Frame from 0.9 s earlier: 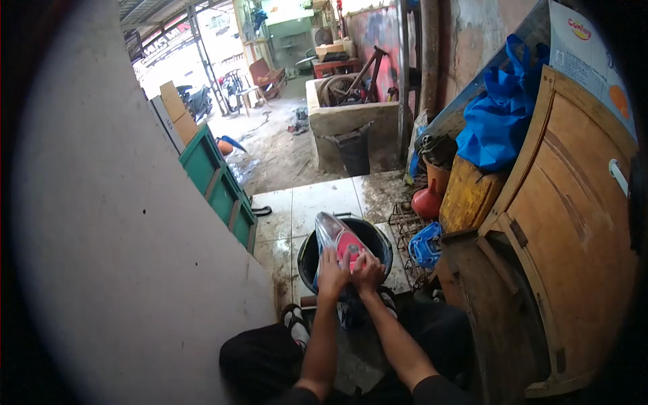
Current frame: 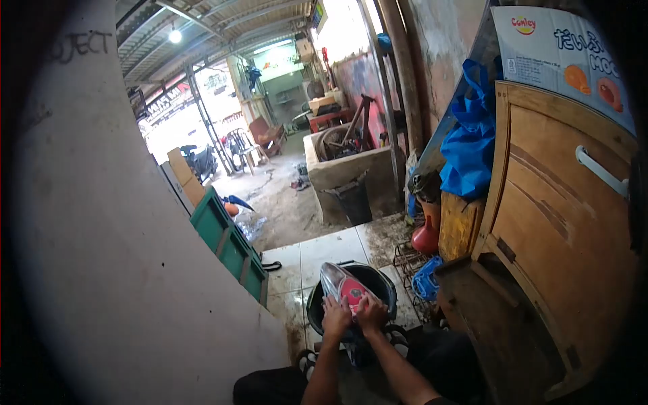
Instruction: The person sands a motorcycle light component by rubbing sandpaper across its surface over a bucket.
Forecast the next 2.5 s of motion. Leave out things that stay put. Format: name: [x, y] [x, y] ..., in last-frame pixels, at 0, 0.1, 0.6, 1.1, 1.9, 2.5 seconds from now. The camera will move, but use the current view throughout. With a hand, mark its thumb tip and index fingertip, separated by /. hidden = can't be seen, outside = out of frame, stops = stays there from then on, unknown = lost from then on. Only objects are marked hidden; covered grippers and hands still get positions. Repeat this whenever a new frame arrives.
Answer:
small piece of sandpaper: [332, 302] [332, 294] [332, 288] [329, 289] [330, 277] [332, 283]
left hand: [346, 298]/[329, 295] [346, 290]/[328, 289] [347, 283]/[329, 284] [342, 285]/[332, 286] [350, 280]/[337, 273] [351, 285]/[337, 276]

